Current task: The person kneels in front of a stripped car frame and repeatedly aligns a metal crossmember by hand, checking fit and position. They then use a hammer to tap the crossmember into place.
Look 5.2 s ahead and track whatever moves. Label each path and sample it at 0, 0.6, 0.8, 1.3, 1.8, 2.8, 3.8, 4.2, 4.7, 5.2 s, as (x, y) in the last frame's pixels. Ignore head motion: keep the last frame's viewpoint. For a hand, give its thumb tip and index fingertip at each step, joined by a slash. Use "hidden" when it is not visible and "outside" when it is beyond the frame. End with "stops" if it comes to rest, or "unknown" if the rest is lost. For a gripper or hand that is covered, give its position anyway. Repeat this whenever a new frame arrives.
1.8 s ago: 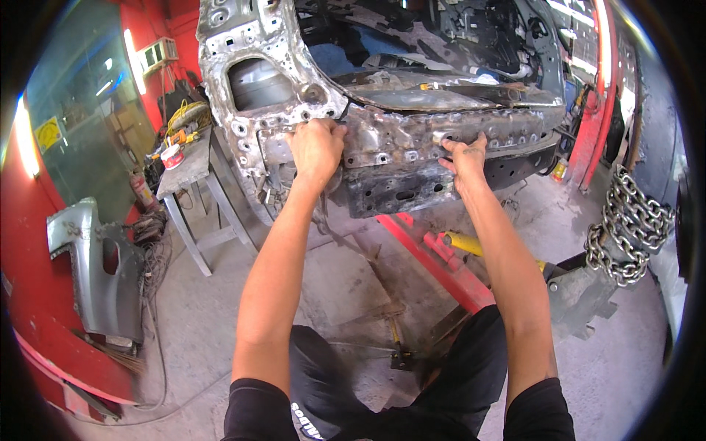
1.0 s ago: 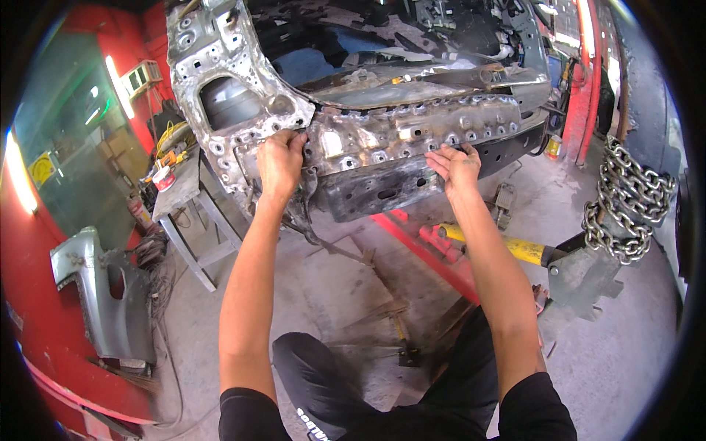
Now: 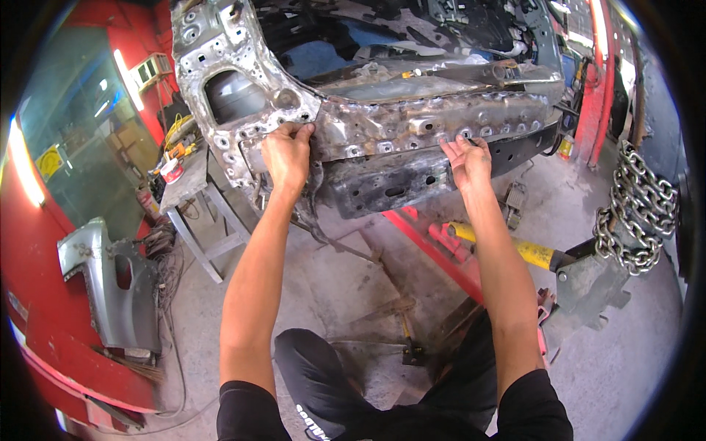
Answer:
long perforated metal crossmember: (428, 123) (431, 124) (428, 124) (432, 124) (434, 128) (476, 224) (410, 316) (363, 321) (347, 320) (361, 318)
left hand: (311, 127)/(300, 130) (307, 126)/(297, 131) (306, 128)/(297, 132) (304, 129)/(296, 134) (311, 133)/(303, 136) (403, 296)/(401, 279) (367, 364)/(367, 364) (351, 349)/(353, 350) (347, 346)/(349, 346) (361, 352)/(362, 357)
right hand: (457, 138)/(469, 135) (461, 127)/(460, 136) (458, 125)/(460, 136) (458, 128)/(457, 139) (472, 134)/(469, 144) (498, 207)/(497, 213) unknown

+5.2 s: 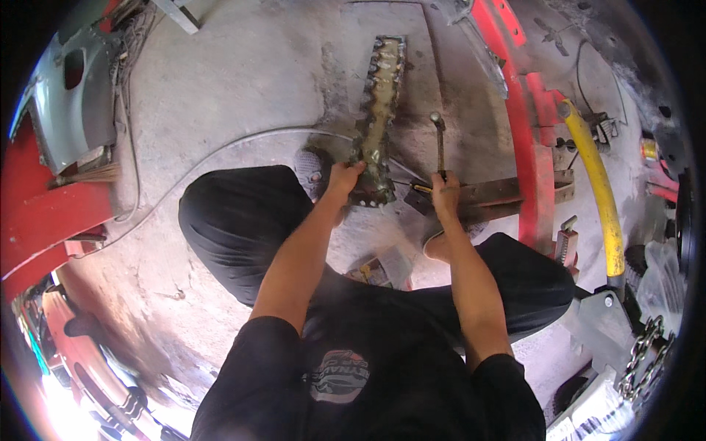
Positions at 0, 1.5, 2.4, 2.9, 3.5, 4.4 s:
long perforated metal crossmember: (381, 116) (384, 101) (391, 101) (385, 104) (431, 169) hidden
hammer with yellow and black handle: (440, 152) (399, 151) (404, 155) (422, 154) (416, 200) (416, 200)
left hand: (363, 162)/(361, 166) (371, 145)/(362, 153) (375, 157)/(362, 162) (369, 151)/(355, 155) (371, 199)/(374, 216) unknown
right hand: (433, 172)/(438, 176) (416, 161)/(412, 140) (415, 175)/(413, 153) (423, 178)/(428, 161) (466, 154)/(442, 145) unknown

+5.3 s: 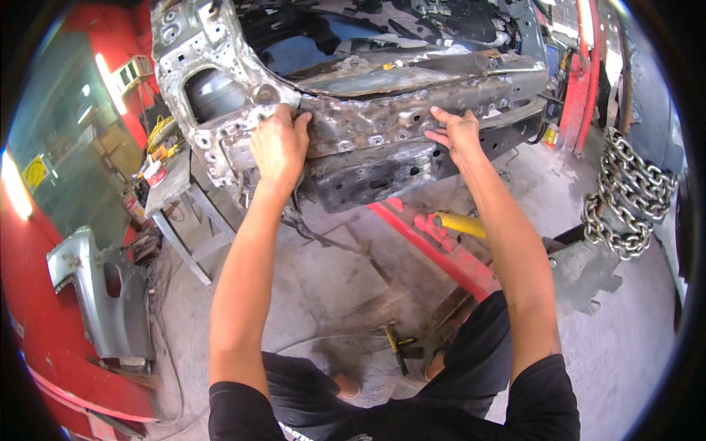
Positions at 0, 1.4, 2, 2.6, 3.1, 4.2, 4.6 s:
left hand: (305, 116)/(292, 120) (334, 164)/(319, 133) (327, 153)/(320, 108) (325, 153)/(318, 107) (326, 153)/(317, 108) (337, 149)/(340, 95) (338, 150)/(335, 94)

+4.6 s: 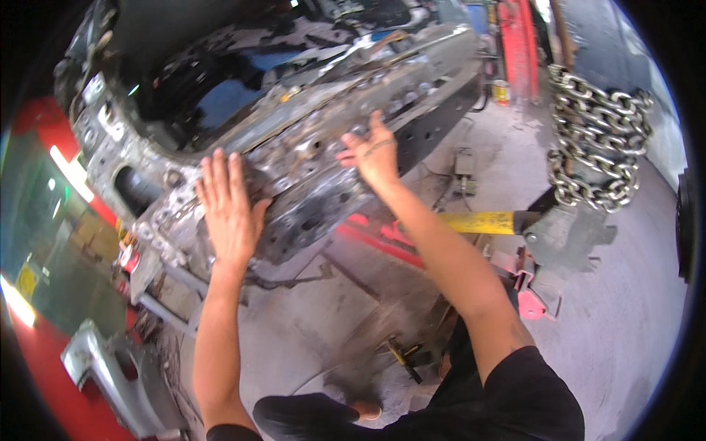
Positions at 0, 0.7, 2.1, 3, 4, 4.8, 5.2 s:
left hand: (262, 202)/(234, 153) (261, 205)/(236, 159) (257, 207)/(238, 161) (253, 209)/(237, 160) (252, 208)/(225, 159) (258, 205)/(241, 168) (307, 216)/(277, 180)
right hand: (345, 136)/(374, 112) (351, 132)/(383, 114) (354, 134)/(384, 117) (351, 138)/(379, 119) (349, 138)/(379, 118) (354, 136)/(385, 117) (356, 135)/(389, 113)

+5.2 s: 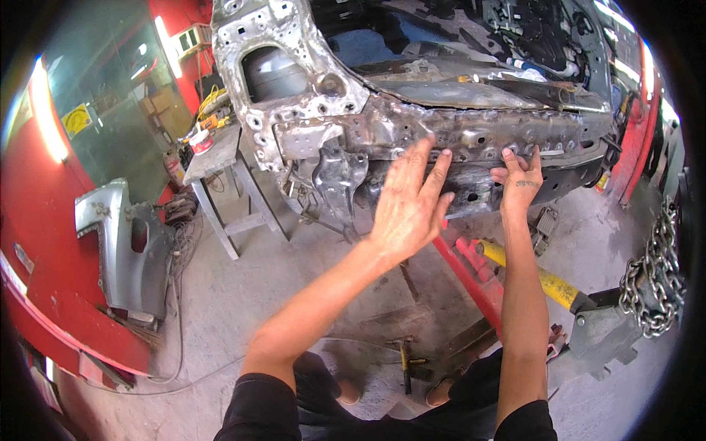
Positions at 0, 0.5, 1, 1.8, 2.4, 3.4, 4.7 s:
left hand: (444, 196)/(440, 148) (405, 151)/(413, 163) (407, 144)/(418, 158) (409, 137)/(424, 160) (404, 140)/(419, 163) (404, 148)/(413, 158) (396, 145)/(412, 161)

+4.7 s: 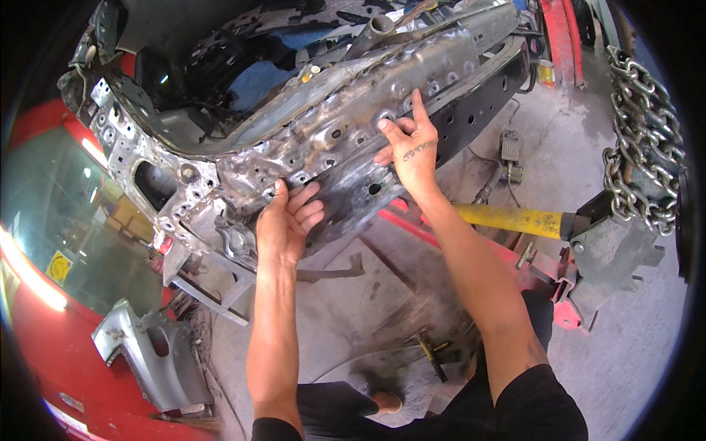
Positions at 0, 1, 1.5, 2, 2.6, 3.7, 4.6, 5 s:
right hand: (381, 123)/(415, 97) (377, 123)/(405, 95) (376, 125)/(403, 96) (377, 124)/(404, 95) (378, 123)/(405, 95) (379, 123)/(409, 96) (374, 128)/(408, 96) (369, 133)/(397, 98)

